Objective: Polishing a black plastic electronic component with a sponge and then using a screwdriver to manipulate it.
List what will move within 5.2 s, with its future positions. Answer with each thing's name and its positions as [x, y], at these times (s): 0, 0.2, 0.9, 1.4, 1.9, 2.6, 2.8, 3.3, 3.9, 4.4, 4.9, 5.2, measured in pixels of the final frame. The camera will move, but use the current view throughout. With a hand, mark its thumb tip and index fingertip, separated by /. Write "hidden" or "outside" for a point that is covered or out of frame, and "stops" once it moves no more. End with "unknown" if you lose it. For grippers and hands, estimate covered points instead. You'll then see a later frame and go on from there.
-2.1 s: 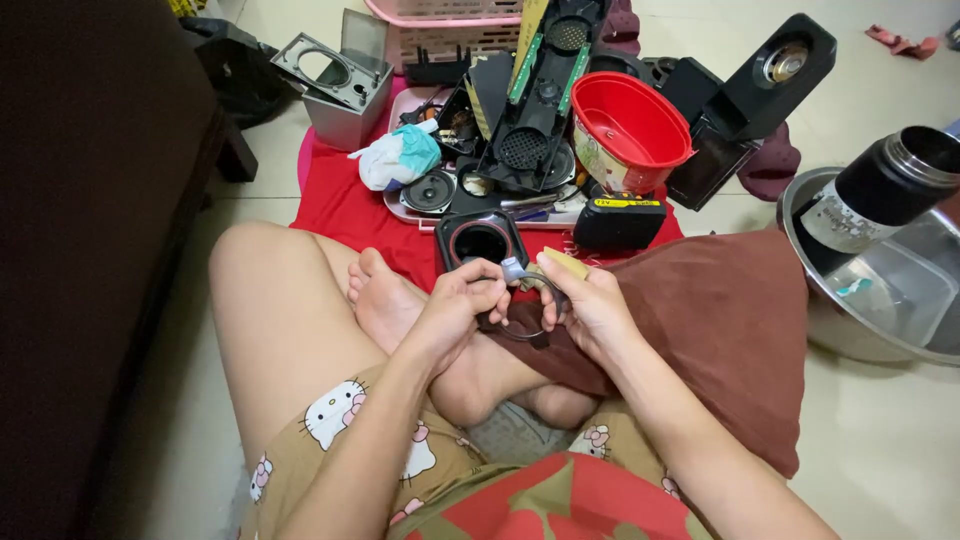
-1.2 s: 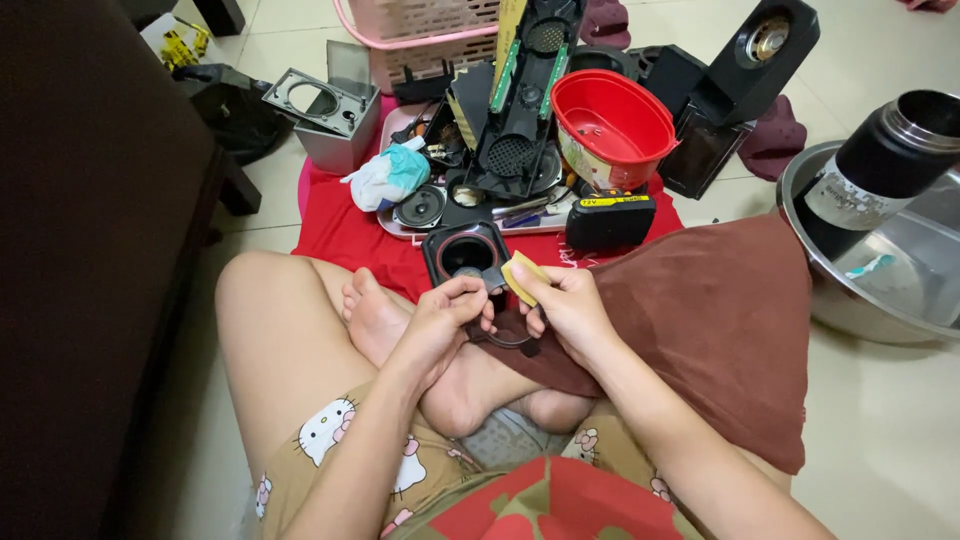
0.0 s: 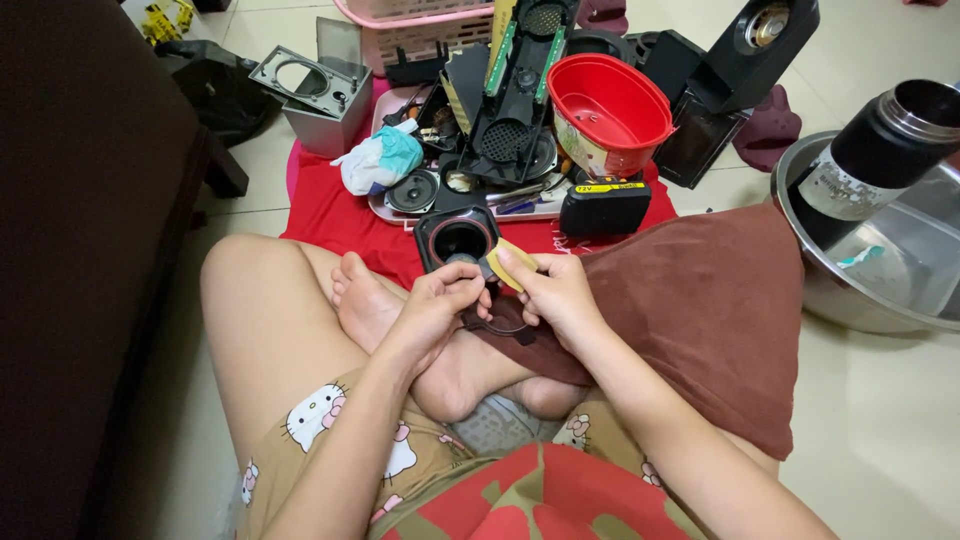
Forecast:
black plastic ring with tabs: [501, 301] [501, 303] [500, 302] [501, 303] [498, 299] [498, 298] [495, 297] [488, 325] [494, 335] [497, 294] [481, 307] [485, 318]
small yellow sanding sponge: [510, 264] [506, 267] [515, 269] [515, 268] [522, 272] [516, 262] [527, 257] [503, 281] [505, 274] [532, 250] [514, 268] [515, 272]
left hand: [481, 277]/[486, 271] [480, 278]/[487, 271] [480, 277]/[486, 271] [482, 278]/[487, 271] [477, 274]/[483, 269] [477, 275]/[485, 270] [474, 274]/[484, 274] [475, 282]/[483, 290] [487, 295]/[491, 307] [463, 269]/[473, 274] [457, 269]/[475, 280] [467, 279]/[483, 294]
right hand: [504, 251]/[509, 280] [500, 254]/[507, 282] [502, 251]/[509, 283] [502, 252]/[513, 284] [513, 254]/[508, 276] [513, 244]/[503, 277] [531, 237]/[514, 257] [492, 269]/[496, 298] [498, 263]/[506, 299] [530, 248]/[530, 266] [506, 269]/[517, 287] [503, 277]/[512, 296]

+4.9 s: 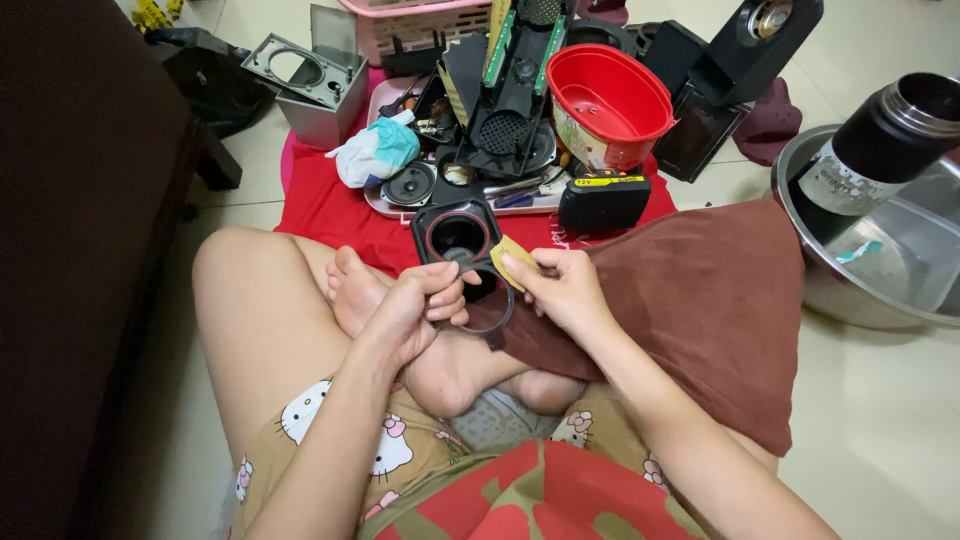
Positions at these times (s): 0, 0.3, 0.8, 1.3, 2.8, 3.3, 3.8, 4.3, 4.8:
black plastic ring with tabs: [480, 300] [484, 311] stops
small yellow sanding sponge: [513, 261] [514, 265] [510, 270] [526, 264] [508, 270] [514, 265] [500, 280] [504, 274] [513, 265]
left hand: [455, 262]/[473, 273] [466, 272]/[482, 287] [472, 276]/[486, 292] [466, 271]/[485, 283] [469, 271]/[480, 283] [470, 271]/[485, 284] [470, 269]/[475, 285] [474, 270]/[472, 286] [476, 273]/[486, 290]
right hand: [506, 262]/[517, 280] [502, 270]/[511, 290] [499, 274]/[508, 291] [516, 243]/[527, 280] [494, 265]/[494, 273] [504, 258]/[506, 270] [486, 272]/[483, 269] [486, 269]/[485, 262] [499, 260]/[504, 288]

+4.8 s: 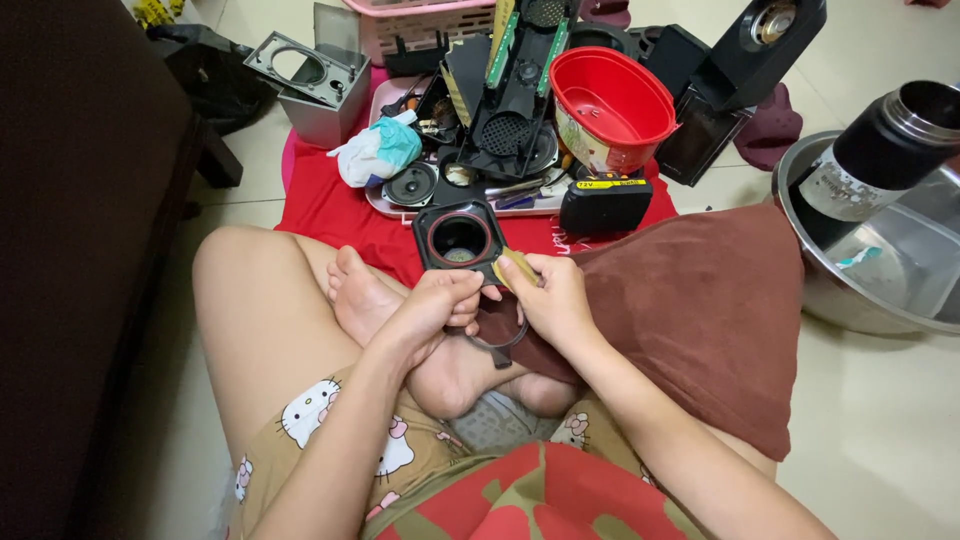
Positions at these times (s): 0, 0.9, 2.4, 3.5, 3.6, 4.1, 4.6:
black plastic ring with tabs: [492, 316] [489, 311] [490, 315] [488, 310] [488, 307] [484, 305] [483, 298]
left hand: [479, 276]/[490, 292] [472, 270]/[483, 285] [474, 275]/[486, 289] [470, 270]/[485, 283] [469, 269]/[484, 282] [463, 268]/[478, 281] [459, 263]/[479, 275]

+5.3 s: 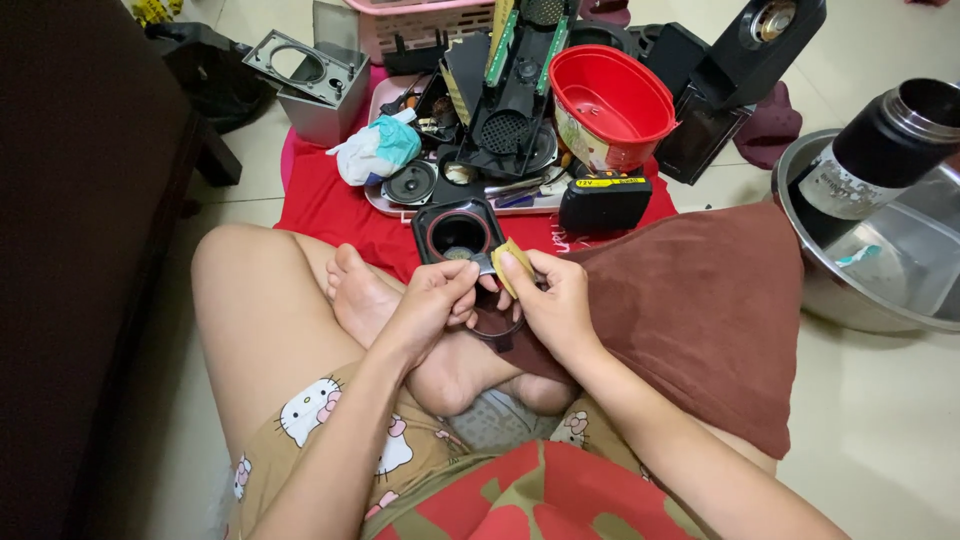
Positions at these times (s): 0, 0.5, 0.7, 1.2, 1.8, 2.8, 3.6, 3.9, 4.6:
black plastic ring with tabs: [492, 305] [491, 304] [489, 303] [490, 297] [496, 298] [504, 174] [489, 174] [490, 194] [504, 246]
small yellow sanding sponge: [511, 267] [511, 267] [519, 261] [523, 256] [528, 263] [542, 149] [523, 147] [524, 171] [544, 227]
left hand: [478, 262]/[478, 289] [471, 265]/[482, 281] [468, 264]/[485, 279] [468, 261]/[487, 273] [476, 260]/[490, 274] [270, 113]/[273, 129] [284, 113]/[286, 127] [295, 149]/[298, 158] [475, 221]/[467, 243]
right hand: [504, 255]/[501, 287] [505, 252]/[502, 282] [515, 248]/[511, 275] [521, 249]/[512, 262] [517, 254]/[513, 265] [536, 141]/[530, 152] [515, 139]/[509, 149] [515, 161]/[508, 169] [536, 217]/[538, 213]

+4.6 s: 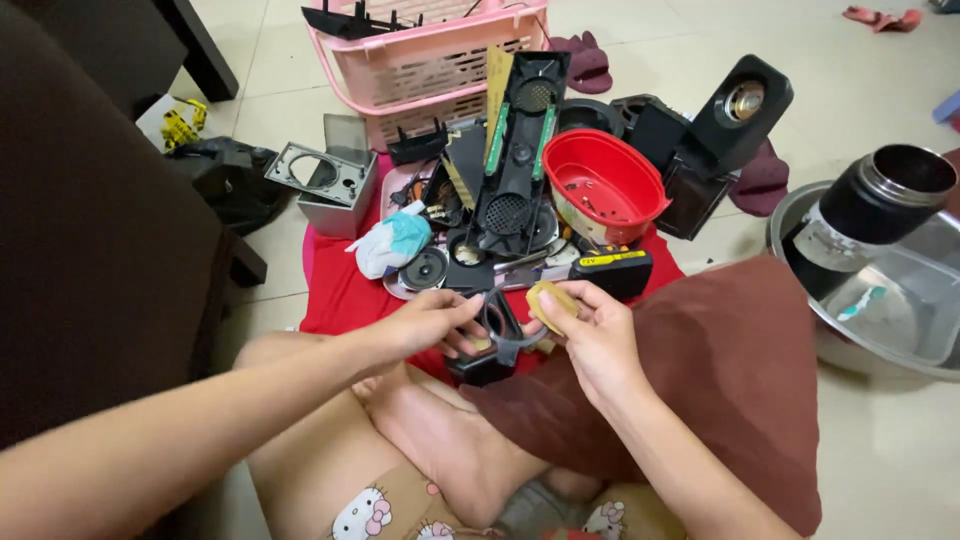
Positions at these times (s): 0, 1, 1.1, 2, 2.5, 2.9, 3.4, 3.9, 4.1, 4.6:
black plastic ring with tabs: [511, 322] [472, 413] [470, 402] [453, 382] [455, 384] [459, 387] [461, 381] [464, 381] [465, 378] [455, 378]
small yellow sanding sponge: [550, 305] hidden hidden hidden hidden hidden hidden hidden [501, 362] [464, 374]
left hand: [480, 299]/[475, 316] [442, 370]/[457, 372] [446, 363]/[460, 366] [418, 353]/[416, 329] [415, 355]/[419, 333] [418, 355]/[418, 331] [418, 355]/[414, 329] [417, 351]/[421, 331] [418, 349]/[413, 325] [423, 349]/[440, 353]
right hand: [541, 297]/[543, 288] [475, 439]/[462, 414] [470, 428]/[467, 415] [466, 396]/[466, 387] [460, 385]/[454, 380] [453, 376]/[451, 372] [472, 360]/[473, 349] [482, 365]/[485, 356] [497, 351]/[500, 347] [460, 379]/[447, 362]

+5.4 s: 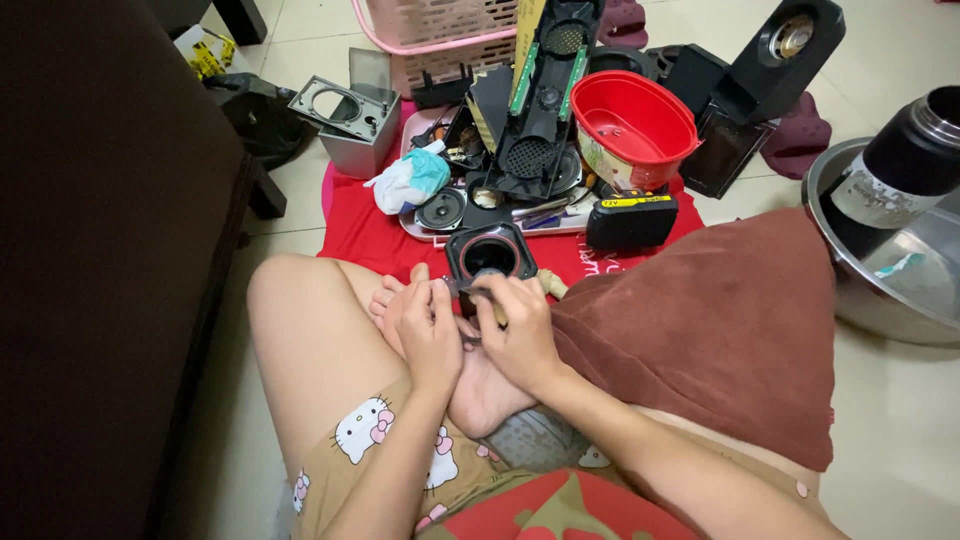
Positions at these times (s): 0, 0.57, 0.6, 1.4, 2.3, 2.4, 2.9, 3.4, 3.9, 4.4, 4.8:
black plastic ring with tabs: [468, 312] [468, 310] [466, 310] [484, 313] [349, 258] [345, 257] [355, 267] stops
small yellow sanding sponge: [489, 306] [500, 308] [498, 309] [532, 254] [532, 254] [532, 254] [532, 254] [532, 254] hidden hidden hidden
left hand: [436, 278]/[448, 304] [432, 266]/[438, 283] [429, 265]/[437, 282] [428, 277]/[447, 292] [390, 254]/[370, 237] [383, 246]/[365, 231] [478, 302]/[439, 241] [473, 312]/[440, 232] [470, 317]/[437, 238] [478, 319]/[441, 238] [476, 311]/[430, 247]
right hand: [478, 296]/[469, 290] [481, 309]/[480, 299] [479, 309]/[476, 299] [551, 272]/[572, 237] [523, 289]/[524, 273] [529, 288]/[526, 270] [524, 313]/[537, 292] [540, 297]/[556, 290] [539, 278]/[550, 264] [528, 225]/[529, 231] [532, 276]/[546, 268]

